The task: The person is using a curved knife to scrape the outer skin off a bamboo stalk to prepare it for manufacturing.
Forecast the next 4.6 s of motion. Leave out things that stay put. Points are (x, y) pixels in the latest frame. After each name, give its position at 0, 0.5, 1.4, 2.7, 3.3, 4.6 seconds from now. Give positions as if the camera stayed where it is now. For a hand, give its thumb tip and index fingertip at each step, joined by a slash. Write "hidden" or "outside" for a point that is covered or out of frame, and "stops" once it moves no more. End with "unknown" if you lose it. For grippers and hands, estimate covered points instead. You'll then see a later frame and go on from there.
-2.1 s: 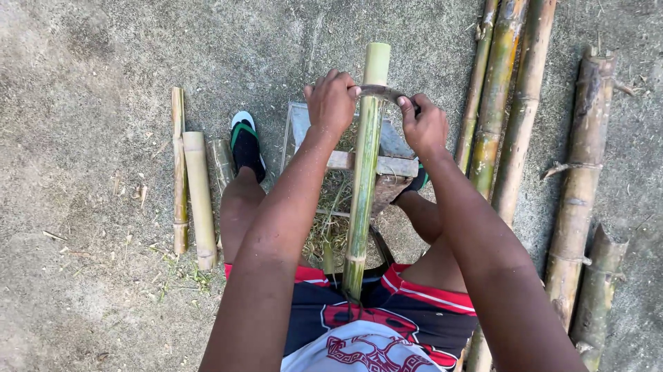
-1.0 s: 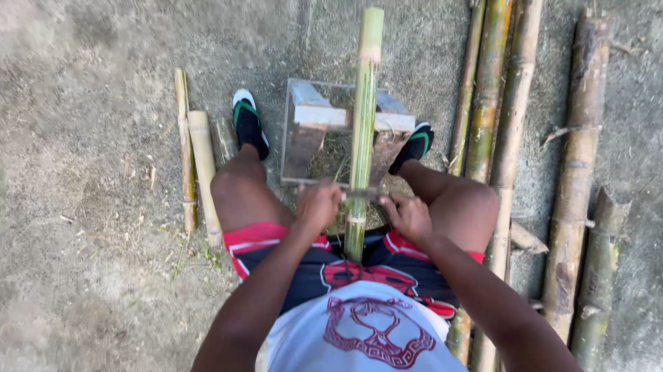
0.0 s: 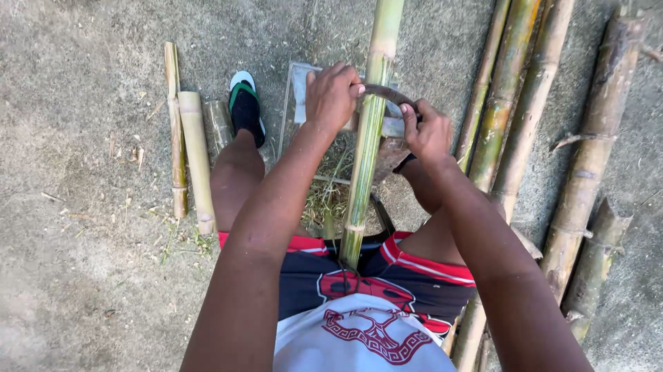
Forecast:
curved knife: (391, 94) (384, 144) (416, 119) (390, 100) (370, 191) (396, 73)
left hand: (361, 90)/(355, 89) (361, 131)/(359, 130) (366, 210)/(344, 195) (351, 99)/(348, 100) (327, 188)/(324, 192) (367, 61)/(364, 62)
right hand: (404, 104)/(413, 115) (394, 159)/(396, 158) (432, 149)/(423, 165) (406, 110)/(414, 116) (387, 198)/(392, 201) (415, 93)/(414, 109)

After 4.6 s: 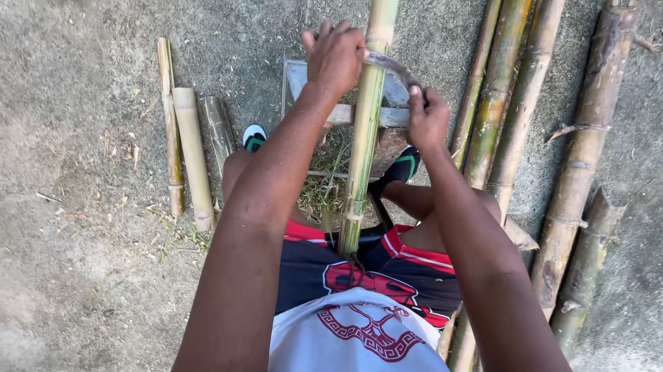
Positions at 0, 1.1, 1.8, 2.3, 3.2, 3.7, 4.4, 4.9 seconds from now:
curved knife: (395, 68) (376, 99) (357, 202) (380, 95) (362, 194) (442, 117) (386, 94) (379, 138)
left hand: (366, 54)/(363, 55) (341, 88)/(338, 87) (320, 199)/(318, 202) (347, 84)/(342, 78) (327, 193)/(324, 199) (382, 207)/(350, 175) (354, 93)/(345, 71) (348, 125)/(343, 125)
right hand: (414, 89)/(412, 105) (393, 111)/(397, 113) (375, 204)/(385, 208) (394, 109)/(400, 118) (381, 199)/(389, 201) (448, 156)/(433, 163) (401, 107)/(406, 117) (397, 150)/(402, 160)

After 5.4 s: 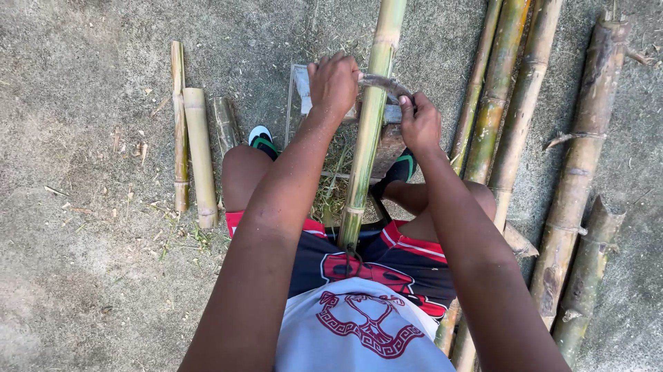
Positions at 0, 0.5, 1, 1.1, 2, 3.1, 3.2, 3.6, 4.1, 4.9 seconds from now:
curved knife: (387, 85) (373, 168) (411, 106) (430, 89) (396, 50) (381, 165) (383, 193) (393, 107) (392, 51) (392, 47)
green, partly scraped bamboo stalk: (372, 116) (372, 116) (372, 116) (366, 119) (371, 134) stops
left hand: (359, 74)/(355, 73) (339, 162)/(339, 164) (364, 140)/(351, 123) (379, 174)/(352, 144) (366, 36)/(359, 14) (350, 157)/(347, 161) (349, 186)/(347, 191) (358, 104)/(357, 104) (359, 46)/(358, 44) (357, 44)/(355, 46)
right hand: (403, 96)/(409, 106) (389, 179)/(394, 183) (420, 136)/(416, 149) (438, 120)/(428, 134) (409, 60)/(415, 74) (396, 177)/(401, 181) (397, 201)/(400, 199) (407, 119)/(408, 127) (408, 62)/(412, 77) (407, 59)/(416, 71)

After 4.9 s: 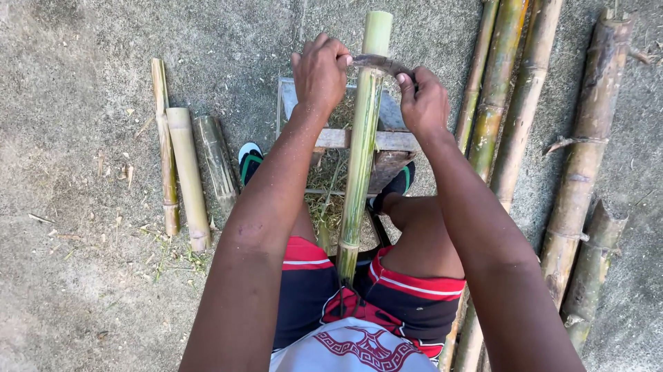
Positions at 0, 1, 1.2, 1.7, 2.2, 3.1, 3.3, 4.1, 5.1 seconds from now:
curved knife: (385, 64) (380, 88) (378, 93) (375, 136) (368, 221) (385, 76) (380, 88) (375, 156) (377, 109)
left hand: (348, 61)/(345, 63) (342, 86)/(340, 85) (344, 92)/(341, 92) (341, 132)/(338, 132) (332, 220)/(332, 222) (348, 75)/(344, 73) (345, 86)/(342, 85) (333, 155)/(333, 154) (336, 103)/(337, 101)
right hand: (402, 77)/(411, 89) (394, 100)/(404, 111) (395, 105)/(407, 118) (390, 145)/(401, 153) (384, 228)/(394, 230) (401, 88)/(409, 99) (400, 101)/(408, 113) (393, 163)/(393, 171) (392, 122)/(399, 132)

